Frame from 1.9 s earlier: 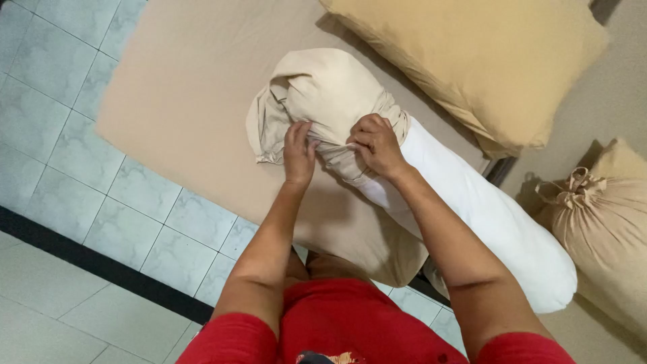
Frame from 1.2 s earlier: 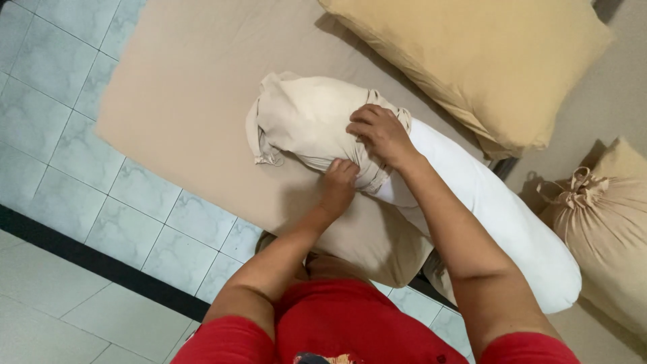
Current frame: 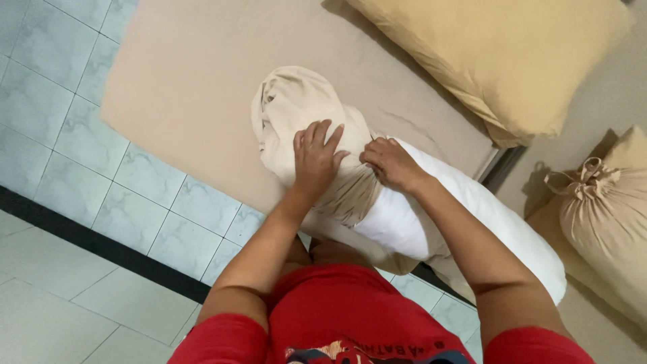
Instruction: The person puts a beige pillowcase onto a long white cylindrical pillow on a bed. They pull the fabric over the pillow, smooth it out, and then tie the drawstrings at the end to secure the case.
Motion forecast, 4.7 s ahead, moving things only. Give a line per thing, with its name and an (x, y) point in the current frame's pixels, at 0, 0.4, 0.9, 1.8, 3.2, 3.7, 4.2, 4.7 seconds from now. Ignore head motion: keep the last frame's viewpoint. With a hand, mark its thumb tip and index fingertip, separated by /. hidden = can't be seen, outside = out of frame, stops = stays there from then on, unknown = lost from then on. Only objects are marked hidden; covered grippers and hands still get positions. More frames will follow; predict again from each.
beige drawstring pillowcase: (315, 126) (316, 148) (348, 118) (350, 121) (352, 142) (350, 144) (352, 147) (288, 105)
long white cylindrical pillow: (440, 197) (432, 216) (442, 229) (402, 239) (392, 246) (395, 245) (416, 257) (415, 209)
left hand: (349, 151)/(342, 128) (346, 183)/(345, 187) (341, 185)/(332, 161) (354, 157)/(352, 141) (342, 156)/(341, 131) (340, 159)/(333, 138) (303, 164)/(306, 139) (259, 145)/(263, 135)
right hand: (363, 164)/(367, 164) (350, 165)/(362, 126) (362, 172)/(374, 179) (375, 171)/(377, 167) (380, 158)/(377, 148) (389, 175)/(404, 150) (378, 204)/(390, 184) (288, 192)/(292, 182)

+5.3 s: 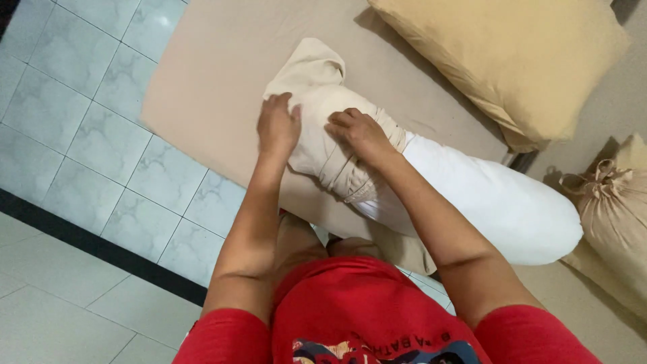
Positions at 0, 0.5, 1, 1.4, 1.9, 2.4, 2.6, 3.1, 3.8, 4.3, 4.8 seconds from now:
beige drawstring pillowcase: (319, 123) (334, 115) (332, 137) (334, 144) (346, 133) (339, 128) (341, 142) (360, 131) (348, 127) (342, 129) (354, 110)
long white cylindrical pillow: (445, 187) (456, 184) (451, 198) (446, 197) (443, 195) (446, 199) (450, 197) (468, 201) (453, 197) (440, 202) (443, 208)
left hand: (296, 110)/(289, 98) (360, 150)/(348, 137) (384, 173)/(378, 177) (368, 184)/(359, 183) (365, 143)/(341, 122) (370, 155)/(364, 157) (386, 180)/(380, 187) (371, 172)/(368, 178) (330, 151)/(326, 144) (280, 85)/(283, 88) (383, 135)/(377, 139)
right hand: (340, 143)/(330, 130) (364, 149)/(365, 147) (365, 129)/(362, 127) (356, 140)/(354, 140) (370, 130)/(371, 132) (393, 160)/(387, 155) (385, 133)/(380, 123) (403, 133)/(402, 134) (364, 135)/(357, 121) (375, 130)/(376, 131) (381, 143)/(385, 142)

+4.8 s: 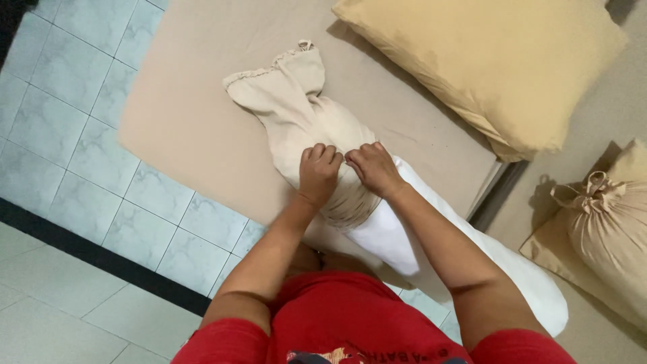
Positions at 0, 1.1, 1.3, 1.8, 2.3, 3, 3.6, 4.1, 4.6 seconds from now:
beige drawstring pillowcase: (315, 129) (300, 154) (296, 146) (306, 142) (316, 155) (307, 164) (339, 130) (348, 129) (353, 150)
long white cylindrical pillow: (409, 231) (395, 249) (388, 245) (387, 249) (393, 253) (388, 249) (415, 235) (429, 232) (415, 244)
left hand: (345, 155)/(339, 160) (339, 186)/(329, 177) (334, 181)/(321, 162) (352, 189)/(340, 166) (367, 204)/(363, 207) (348, 205)/(347, 207) (318, 128)/(344, 114) (333, 112)/(347, 106) (332, 133)/(332, 136)
right hand: (346, 162)/(351, 161) (338, 166)/(332, 158) (329, 159)/(332, 159) (357, 176)/(359, 178) (365, 164)/(361, 162) (354, 181)/(364, 167) (358, 168)/(359, 152) (362, 196)/(363, 198) (401, 158)/(412, 163)

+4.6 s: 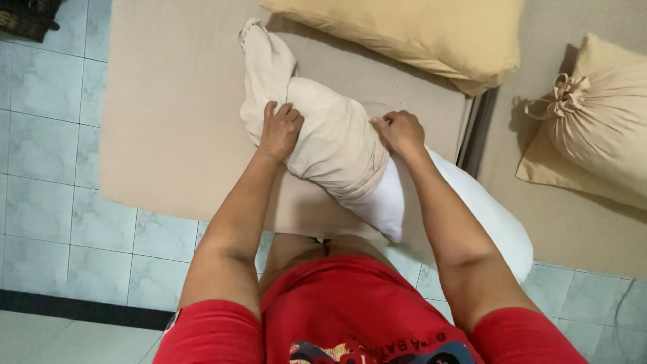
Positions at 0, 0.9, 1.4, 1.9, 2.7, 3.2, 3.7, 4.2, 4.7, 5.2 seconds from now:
beige drawstring pillowcase: (323, 129) (308, 124) (321, 118) (336, 143) (262, 124) (262, 119) (258, 114) (285, 129) (298, 116) (295, 126)
long white cylindrical pillow: (409, 197) (396, 205) (401, 211) (406, 223) (369, 189) (348, 201) (353, 199) (375, 201) (382, 197) (372, 203)
left hand: (299, 120)/(300, 123) (318, 147)/(309, 136) (360, 154)/(360, 157) (367, 179)/(362, 180) (258, 151)/(241, 137) (252, 121)/(247, 119) (273, 130)/(273, 132) (328, 167)/(325, 169) (324, 157)/(301, 134) (298, 125)/(296, 133)
right hand: (371, 121)/(383, 124) (323, 133)/(316, 118) (364, 143)/(371, 144) (356, 129)/(362, 120) (292, 171)/(281, 152) (272, 115)/(273, 114) (276, 112)/(281, 113) (335, 135)/(337, 135) (335, 146)/(332, 150) (322, 110)/(313, 104)

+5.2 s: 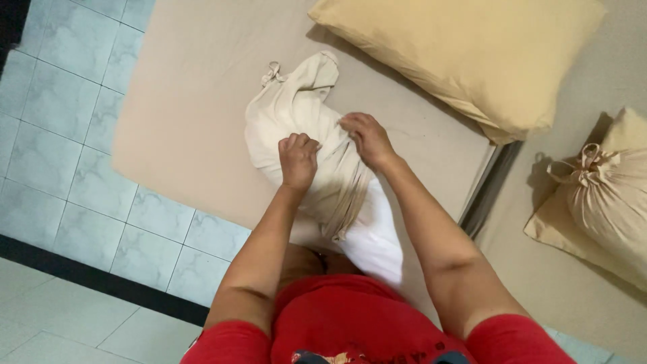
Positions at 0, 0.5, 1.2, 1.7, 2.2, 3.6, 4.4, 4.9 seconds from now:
beige drawstring pillowcase: (318, 142) (300, 155) (303, 162) (290, 160) (294, 168) (325, 174) (333, 174) (332, 171)
long white cylindrical pillow: (379, 235) (374, 239) (401, 232) (389, 230) (378, 244) (403, 241) (410, 243) (405, 241)
left hand: (322, 142)/(318, 149) (305, 177)/(301, 182) (281, 121)/(259, 105) (268, 158)/(248, 146) (339, 193)/(336, 196) (306, 112)/(309, 108) (330, 145)/(333, 120) (296, 126)/(298, 126)
right hand: (348, 131)/(341, 124) (331, 152)/(330, 154) (298, 195)/(295, 197) (317, 187)/(305, 181) (333, 161)/(311, 159) (348, 164)/(348, 163) (362, 177)/(364, 177) (360, 177)/(361, 177)

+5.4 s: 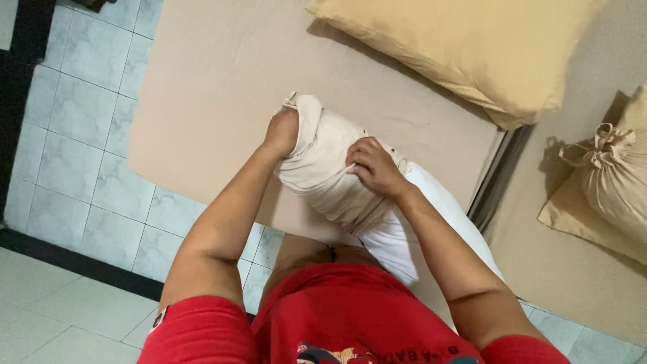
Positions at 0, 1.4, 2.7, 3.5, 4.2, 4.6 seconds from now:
beige drawstring pillowcase: (332, 164) (350, 186) (337, 157) (336, 167) (338, 170) (342, 176)
long white cylindrical pillow: (406, 231) (411, 244) (451, 204) (446, 218) (450, 221) (454, 225)
left hand: (298, 121)/(294, 123) (303, 147)/(300, 148) (307, 150)/(321, 128) (288, 141)/(289, 138) (296, 148)/(292, 145) (299, 161)/(295, 154)
right hand: (345, 171)/(348, 166) (399, 185)/(399, 181) (354, 195)/(359, 187) (356, 169)/(362, 166) (357, 158)/(362, 158) (378, 163)/(383, 163)

